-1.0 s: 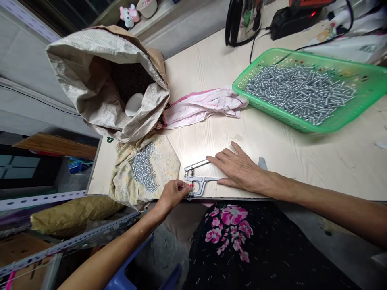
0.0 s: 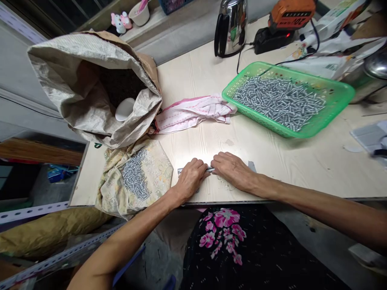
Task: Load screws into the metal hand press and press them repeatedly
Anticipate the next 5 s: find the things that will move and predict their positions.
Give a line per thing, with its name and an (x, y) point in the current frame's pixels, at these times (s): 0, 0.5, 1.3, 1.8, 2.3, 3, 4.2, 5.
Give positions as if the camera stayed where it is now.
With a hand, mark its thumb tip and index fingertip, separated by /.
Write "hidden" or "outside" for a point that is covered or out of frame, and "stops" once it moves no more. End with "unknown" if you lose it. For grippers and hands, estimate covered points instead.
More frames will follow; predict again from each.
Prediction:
metal hand press: (200, 171) (192, 174) (195, 171) (193, 174) (194, 173) (196, 171) (192, 170) (194, 174)
small silver screw: hidden hidden hidden hidden hidden hidden (149, 164) (187, 187)
left hand: (211, 173)/(207, 173) (217, 203)/(215, 181) (221, 215)/(214, 190) (219, 211)/(214, 189) (234, 211)/(222, 181) (135, 163)/(138, 164) (147, 166)/(150, 166) (190, 186)/(186, 191)
right hand: (213, 168)/(216, 171) (209, 171)/(203, 157) (181, 192)/(184, 191) (284, 70)/(285, 65) (201, 155)/(203, 157) (208, 185)/(205, 168) (205, 174)/(206, 175) (206, 172)/(209, 176)

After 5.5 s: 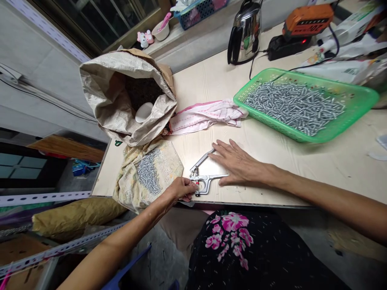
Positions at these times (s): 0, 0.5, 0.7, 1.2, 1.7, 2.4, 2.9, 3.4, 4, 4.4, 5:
metal hand press: (204, 176) (203, 176) (204, 174) (210, 171) (210, 172) (203, 179) (203, 185) (205, 181) stops
small silver screw: hidden hidden hidden hidden hidden hidden hidden hidden (185, 180) (194, 189) (194, 188)
left hand: (202, 189)/(195, 191) (201, 188)/(194, 194) (205, 182)/(202, 177) (220, 178)/(221, 166) (222, 171)/(219, 173) (241, 202)/(234, 180) (238, 205)/(232, 183) (156, 149)/(159, 151) (183, 178)/(184, 179) (196, 187)/(193, 190) (196, 187)/(192, 193)
right hand: (219, 184)/(211, 159) (219, 178)/(214, 161) (219, 180)/(214, 161) (225, 176)/(224, 167) (223, 168)/(226, 173) (204, 166)/(203, 164) (182, 175)/(183, 177) unknown

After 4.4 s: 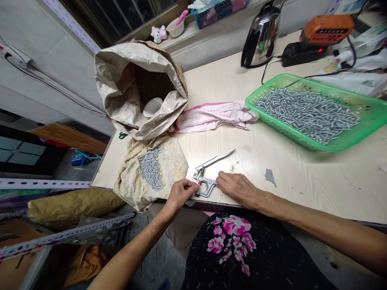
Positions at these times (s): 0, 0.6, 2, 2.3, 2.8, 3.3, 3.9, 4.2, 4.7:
metal hand press: (208, 179) (207, 179) (207, 182) (209, 179) (213, 178) (205, 184) (205, 177) (209, 170) (214, 165)
left hand: (201, 186)/(197, 188) (201, 186)/(196, 192) (202, 189)/(197, 191) (223, 190)/(227, 169) (229, 184)/(224, 183) (243, 215)/(242, 193) (245, 212)/(237, 199) (255, 204)/(248, 181) (218, 195)/(221, 190)
right hand: (220, 182)/(221, 186) (222, 182)/(221, 186) (226, 185)/(218, 166) (228, 189)/(223, 165) (232, 182)/(233, 185) (231, 165)/(234, 166) (197, 184)/(199, 184) (199, 172)/(202, 174) (206, 162)/(203, 163)

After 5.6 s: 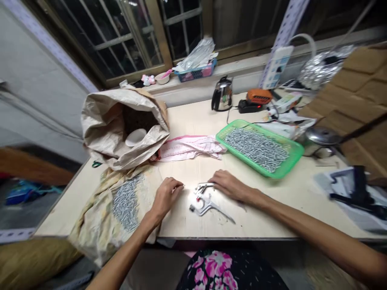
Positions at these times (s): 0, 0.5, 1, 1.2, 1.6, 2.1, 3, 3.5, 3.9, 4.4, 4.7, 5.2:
metal hand press: (207, 201) (201, 206) (195, 212) (195, 211) (195, 208) (196, 208) (197, 208) (197, 210) (197, 211) (198, 211) (197, 212) (201, 209)
small silver screw: (183, 187) (221, 160) hidden hidden hidden hidden hidden hidden hidden hidden hidden hidden
small silver screw: hidden hidden hidden hidden (166, 190) (185, 216) (187, 220) (186, 222) (187, 224) (188, 223) (187, 224) hidden
left hand: (186, 185)/(187, 187) (216, 162)/(217, 158) (143, 178)/(142, 181) (144, 177)/(145, 179) (160, 185)/(159, 187) (188, 216)/(185, 219) (191, 219)/(185, 221) (189, 221)/(184, 224) (194, 225)/(185, 229) (195, 225)/(186, 230) (194, 225)/(184, 231) (214, 220)/(216, 198)

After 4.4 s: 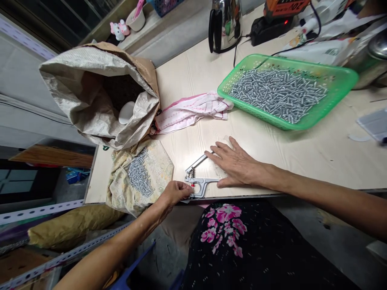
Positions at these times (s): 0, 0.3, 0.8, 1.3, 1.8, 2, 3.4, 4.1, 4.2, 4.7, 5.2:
metal hand press: (200, 178) (199, 179) (204, 176) (202, 167) (193, 171) stops
left hand: (199, 190)/(192, 194) (198, 190)/(191, 195) (218, 183)/(219, 163) (215, 167)/(212, 169) (225, 191)/(225, 172) (233, 198)/(230, 176) (146, 158)/(147, 161) (143, 161)/(145, 160) (143, 163)/(146, 161) (145, 159)/(147, 160) (146, 155)/(150, 157)
right hand: (217, 184)/(206, 154) (217, 181)/(207, 160) (218, 183)/(213, 164) (214, 166)/(218, 166) (216, 155)/(216, 152) (211, 148)/(215, 148) (235, 128)/(228, 120) (205, 174)/(207, 178) stops

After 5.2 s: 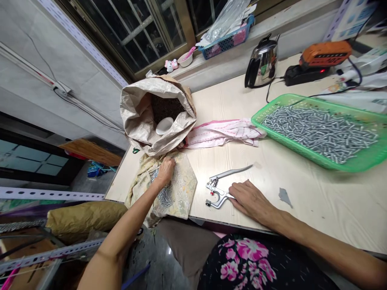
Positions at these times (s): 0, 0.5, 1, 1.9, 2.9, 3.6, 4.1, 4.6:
metal hand press: (220, 190) (220, 190) (221, 190) (219, 199) (223, 192) (217, 187) (215, 193) (212, 197)
small silver screw: hidden (207, 196) (210, 199) (210, 208) hidden hidden hidden hidden
left hand: (174, 164)/(176, 167) (208, 195)/(206, 196) (212, 199)/(208, 201) (217, 211)/(207, 214) (236, 200)/(236, 187) (238, 199)/(238, 183) (257, 223)/(253, 202) (203, 212)/(207, 207)
right hand: (233, 196)/(233, 199) (235, 193)/(235, 202) (235, 192)/(236, 201) (239, 210)/(227, 180) (241, 198)/(241, 189) (241, 193)/(238, 177) (232, 168)/(235, 168) (206, 202)/(211, 203)

